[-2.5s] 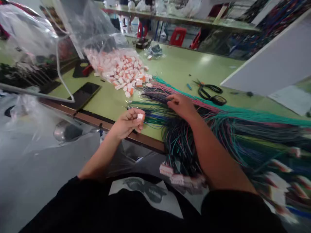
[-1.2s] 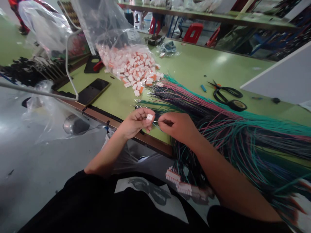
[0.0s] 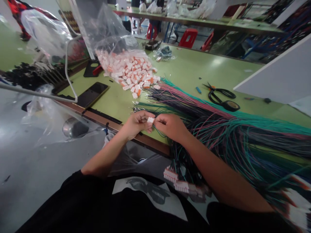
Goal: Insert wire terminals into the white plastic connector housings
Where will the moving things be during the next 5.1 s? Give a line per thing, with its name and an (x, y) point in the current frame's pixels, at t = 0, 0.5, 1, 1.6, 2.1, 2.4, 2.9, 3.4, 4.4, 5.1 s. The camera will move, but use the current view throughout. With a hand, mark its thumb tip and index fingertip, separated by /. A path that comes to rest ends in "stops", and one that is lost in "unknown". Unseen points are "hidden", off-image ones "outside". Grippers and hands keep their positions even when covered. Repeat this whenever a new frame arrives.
dark wire with terminal: hidden hidden hidden (184, 101) (226, 83) (166, 108) (156, 118) (156, 119) (155, 121) hidden
left hand: (156, 125)/(153, 118) (158, 128)/(153, 120) (155, 127)/(153, 120) (154, 126)/(152, 119) (153, 121)/(150, 115) (152, 121)/(150, 114) (152, 120)/(151, 114) (154, 122)/(152, 115) (159, 125)/(152, 118) (152, 120)/(150, 114)
right hand: (156, 123)/(157, 128) (155, 125)/(155, 129) (185, 106)/(182, 109) (186, 103)/(183, 104) (222, 88)/(223, 93) (166, 111)/(165, 111) (160, 119)/(158, 123) (159, 120)/(159, 124) (155, 123)/(156, 129) (197, 110)/(192, 111)

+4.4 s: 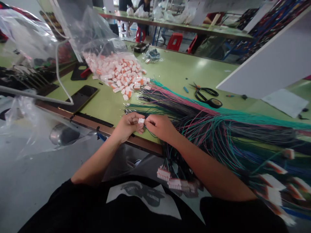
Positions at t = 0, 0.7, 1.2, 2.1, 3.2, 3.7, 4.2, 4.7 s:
white and orange connector housing: (141, 121) (138, 118) stops
gray wire with terminal: hidden hidden hidden (180, 104) hidden (146, 115) (149, 116) (147, 117)
left hand: (149, 125)/(143, 119) (142, 121)/(141, 115) (142, 120)/(141, 114) (142, 121)/(140, 115) (142, 120)/(140, 114) (143, 121)/(141, 114) stops
right hand: (147, 123)/(148, 129) (185, 108)/(181, 109) unknown

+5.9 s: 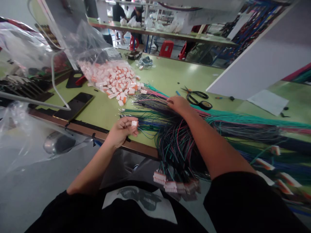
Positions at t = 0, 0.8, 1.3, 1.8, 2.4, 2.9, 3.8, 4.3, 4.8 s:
pink wire with terminal: (167, 100) (158, 101) (150, 102) (140, 118) (143, 121) (141, 122) (147, 125) (146, 124) (144, 122)

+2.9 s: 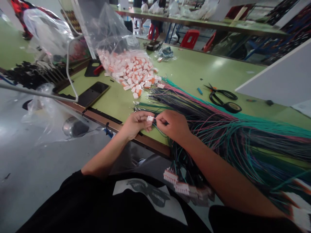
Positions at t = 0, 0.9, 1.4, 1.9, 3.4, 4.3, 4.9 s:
white and orange connector housing: (150, 118) (152, 120) (151, 120) (150, 118) (150, 120) (151, 120) (160, 111)
pink wire with terminal: (156, 118) (163, 122) (162, 121) (161, 119) hidden hidden hidden
teal wire with terminal: hidden hidden (206, 105) hidden (158, 121) (162, 119) hidden
left hand: (155, 122)/(153, 116) (157, 125)/(154, 118) (157, 124)/(154, 117) (155, 123)/(153, 116) (156, 124)/(153, 119) (156, 124)/(155, 117) (158, 115)/(164, 108)

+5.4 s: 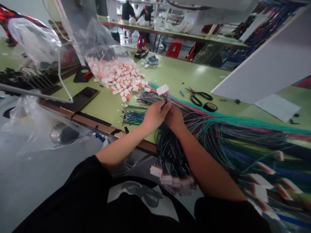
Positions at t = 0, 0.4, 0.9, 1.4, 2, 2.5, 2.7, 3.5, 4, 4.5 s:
white and orange connector housing: (163, 89) (189, 96) (192, 95) (187, 93) (182, 90) (186, 89) (189, 90) (188, 95) (201, 91) (189, 93)
black tape roll: (210, 107) (210, 107) (210, 107) (210, 106) (182, 106) (184, 105) (186, 106) (179, 91) (189, 110) (185, 104)
left hand: (168, 103)/(165, 109) (177, 111)/(177, 116) (180, 108)/(182, 107) (176, 108)/(174, 106) (173, 107)/(174, 104) (176, 109)/(177, 104) (179, 108)/(178, 105) (178, 104)/(174, 105) (182, 103)/(178, 103) (175, 102)/(180, 103)
right hand: (161, 105)/(158, 110) (183, 96)/(181, 88) (185, 94)/(184, 90) (205, 99)/(208, 105) (185, 106)/(183, 112) (182, 101)/(185, 110) (182, 102)/(184, 111) (181, 100)/(175, 98) (186, 93)/(186, 94) (177, 105)/(174, 98)

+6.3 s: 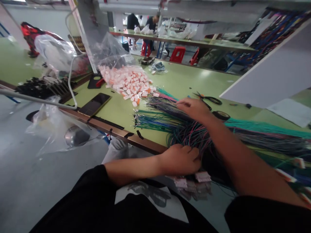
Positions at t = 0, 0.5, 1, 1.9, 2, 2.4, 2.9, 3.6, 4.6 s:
white and orange connector housing: (203, 176) (195, 177) (189, 171) stops
white and orange connector housing: hidden hidden (136, 102) (126, 120) (131, 123) (143, 125) (143, 124) (144, 124) (146, 126)
dark green wire with terminal: hidden hidden hidden (161, 126) (154, 128) (150, 126) stops
left hand: (195, 160)/(192, 162) (182, 173)/(189, 172) (136, 105)/(137, 102) (131, 126)/(129, 117) (136, 129)/(133, 118) (148, 132)/(147, 121) (148, 131)/(147, 119) (149, 131)/(148, 119) (150, 134)/(150, 122)
right hand: (178, 106)/(177, 107) (155, 125)/(154, 128) (153, 126)/(152, 128) (164, 130)/(162, 131) (158, 130)/(155, 130) (153, 126)/(151, 128) (155, 126)/(153, 130) (155, 127)/(153, 131) (152, 130)/(152, 133)

